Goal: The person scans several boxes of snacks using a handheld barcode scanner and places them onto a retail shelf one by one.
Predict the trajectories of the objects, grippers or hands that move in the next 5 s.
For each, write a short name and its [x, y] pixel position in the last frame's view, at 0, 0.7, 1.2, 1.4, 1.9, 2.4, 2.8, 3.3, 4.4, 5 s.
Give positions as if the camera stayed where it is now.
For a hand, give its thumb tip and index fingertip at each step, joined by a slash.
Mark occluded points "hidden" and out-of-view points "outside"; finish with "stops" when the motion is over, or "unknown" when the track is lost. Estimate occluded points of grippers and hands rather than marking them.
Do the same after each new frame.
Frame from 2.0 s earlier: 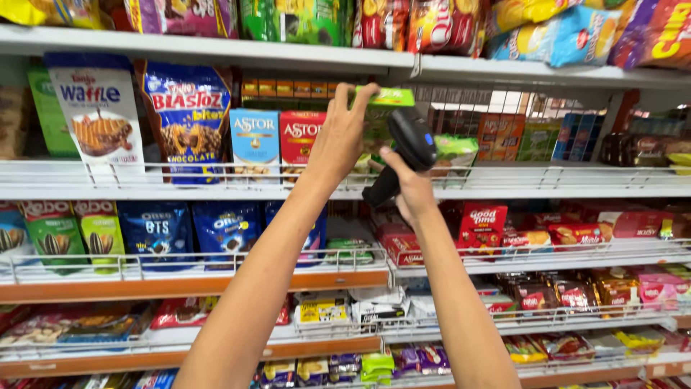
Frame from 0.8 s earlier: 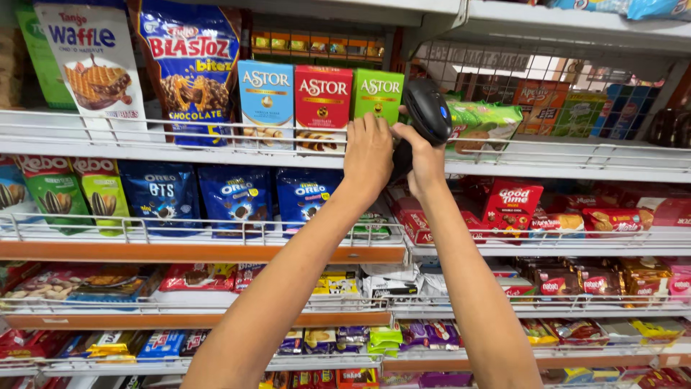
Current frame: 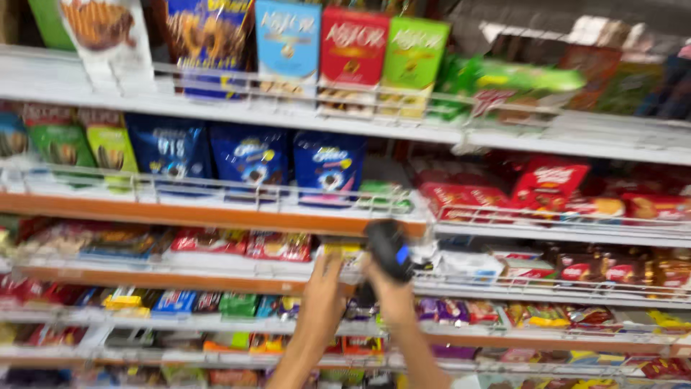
black handheld barcode scanner: [387, 255] outside outside outside outside outside outside outside outside [478, 179]
green Astor wafer box: hidden hidden hidden outside outside outside outside outside [341, 377] [442, 137]
left hand: [332, 290]/[342, 255] outside outside outside outside outside outside outside [331, 379]/[320, 349] [418, 148]/[435, 107]
right hand: [367, 268]/[370, 257] outside outside outside outside outside outside outside outside/[357, 378] [441, 185]/[446, 169]

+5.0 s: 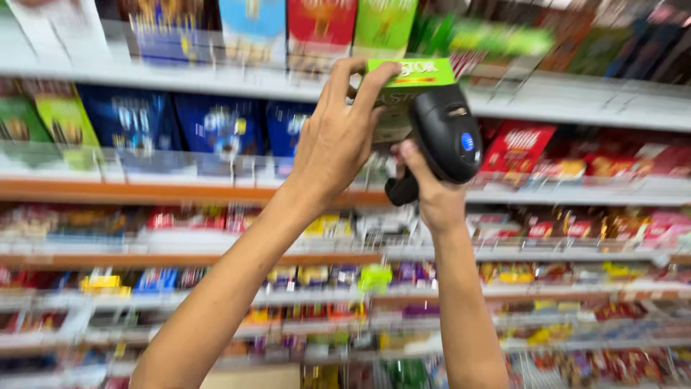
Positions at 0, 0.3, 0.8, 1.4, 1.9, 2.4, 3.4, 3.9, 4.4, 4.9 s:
black handheld barcode scanner: [442, 140] [448, 58] [427, 27] [406, 39] [401, 62] [391, 64] outside outside outside outside
green Astor wafer box: [402, 97] outside outside [397, 13] [388, 21] [388, 21] hidden hidden hidden hidden
left hand: [380, 110]/[392, 65] [400, 5]/outside outside [367, 5]/outside [344, 31]/outside [335, 53]/[325, 7] outside outside outside outside
right hand: [407, 148]/[411, 132] [417, 62]/[425, 49] [400, 36]/[417, 6] [384, 51]/[389, 47] [377, 69]/[411, 49] [365, 74]/[392, 55] outside outside outside outside

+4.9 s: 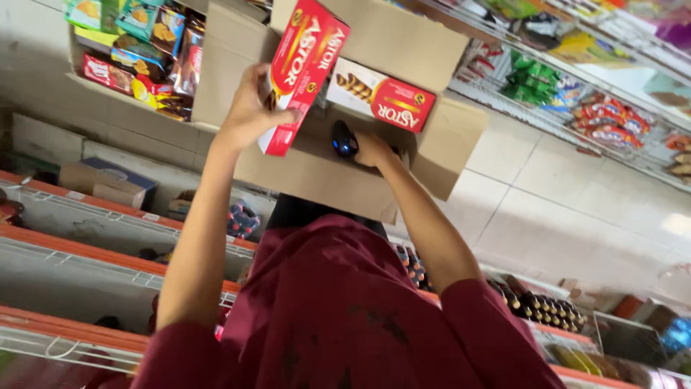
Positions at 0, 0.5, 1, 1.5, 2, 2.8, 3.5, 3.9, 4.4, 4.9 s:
black handheld barcode scanner: [345, 140] [348, 127] [361, 129] stops
long red and white Astor box: [300, 76] [263, 76] [242, 67] [241, 63] [291, 70] [289, 96] [295, 93] [280, 87] [259, 97] [285, 97]
checkered cloth: [309, 79] [309, 79] [301, 69] [220, 26] [143, 49] [182, 65] [259, 91] [134, 107] [154, 131] [100, 133]
left hand: [300, 116]/[275, 66] [247, 103]/[264, 91] [219, 88]/[244, 86] [222, 84]/[250, 80] [264, 70]/[312, 93] [264, 87]/[310, 94] [306, 104]/[270, 33] [275, 75]/[301, 86] [228, 70]/[279, 83] [252, 87]/[296, 105]
right hand: [357, 155]/[353, 140] [363, 147]/[365, 124] [306, 122]/[311, 110] [302, 113]/[323, 84] [278, 128]/[295, 92] [283, 127]/[293, 91] [313, 124]/[344, 96] [257, 147]/[281, 119] [266, 157]/[277, 128] [250, 171]/[246, 145]

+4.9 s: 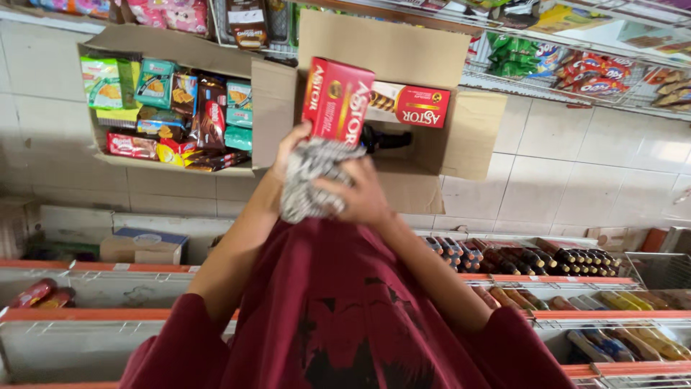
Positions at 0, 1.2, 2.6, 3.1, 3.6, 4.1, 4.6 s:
long red and white Astor box: [335, 124] [323, 98] [349, 133] [344, 120] [314, 148] [318, 149] [301, 97]
checkered cloth: [313, 178] [347, 159] [373, 91] [361, 121] [343, 101] [344, 102] [334, 154]
left hand: [303, 123]/[339, 128] [331, 88]/[312, 65] [341, 116]/[350, 111] [343, 99]/[325, 76] [291, 102]/[327, 110] [294, 110]/[330, 110] [261, 64]/[307, 57]
right hand: [322, 194]/[318, 173] [349, 147]/[351, 134] [376, 100]/[390, 85] [364, 125]/[366, 110] [342, 113]/[357, 87] [340, 137]/[348, 104] [343, 176]/[343, 144]

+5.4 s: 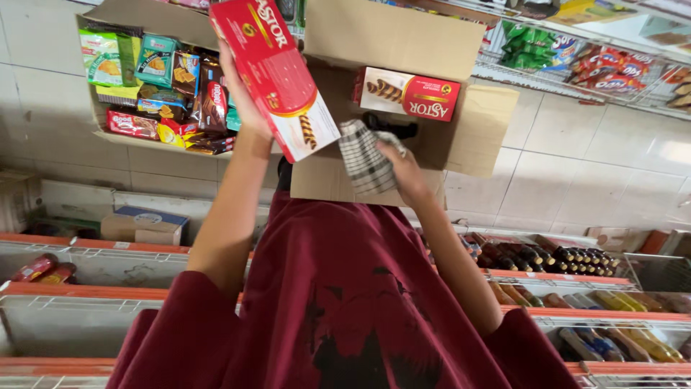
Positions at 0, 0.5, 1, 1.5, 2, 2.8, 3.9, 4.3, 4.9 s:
black handheld barcode scanner: [387, 126] [387, 126] [387, 126] [387, 126] [387, 126] [385, 80] [443, 183] hidden hidden
long red and white Astor box: [274, 78] [303, 95] [294, 92] [316, 106] [316, 95] [318, 103] [331, 97] [349, 98] [407, 107]
checkered cloth: [368, 157] [354, 117] [364, 138] [347, 117] [334, 100] stops
left hand: [223, 44]/[272, 32] [269, 57]/[310, 54] [253, 48]/[298, 47] [301, 75]/[312, 70] [309, 81]/[329, 79] [325, 95]/[303, 74] [344, 93]/[307, 55] [334, 89]/[356, 79] [362, 58]/[357, 25]
right hand: [380, 139]/[373, 134] [351, 122]/[354, 104] [360, 152]/[367, 128] [343, 131]/[346, 104] [368, 145]/[371, 134] [377, 144]/[382, 109] [420, 179]/[409, 155] [383, 143]/[383, 134] [432, 151]/[444, 118]

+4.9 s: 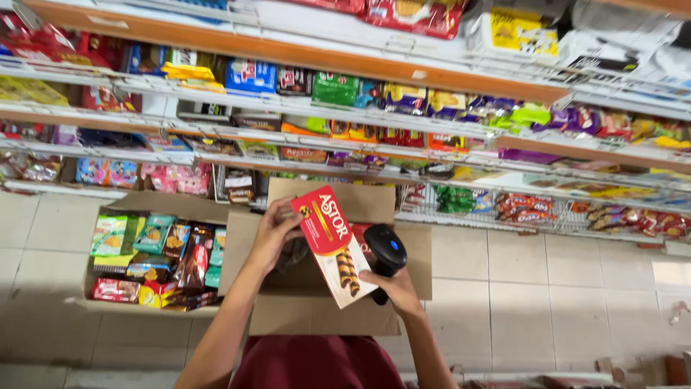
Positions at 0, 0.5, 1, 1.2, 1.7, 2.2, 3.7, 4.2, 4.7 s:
black handheld barcode scanner: [384, 254] [408, 270] [442, 308] [456, 322] outside outside outside outside [622, 210]
long red and white Astor box: [336, 245] [336, 262] [362, 235] [375, 214] [526, 194] outside outside outside outside
left hand: [298, 216]/[295, 197] [299, 222]/[294, 207] [316, 229]/[315, 191] [347, 245]/[335, 208] [503, 271]/[472, 229] outside outside outside [465, 201]/[469, 189]
right hand: [360, 277]/[367, 251] [373, 283]/[379, 252] [428, 285]/[413, 275] [436, 283]/[425, 273] [533, 242]/[546, 235] outside outside outside [489, 204]/[492, 196]

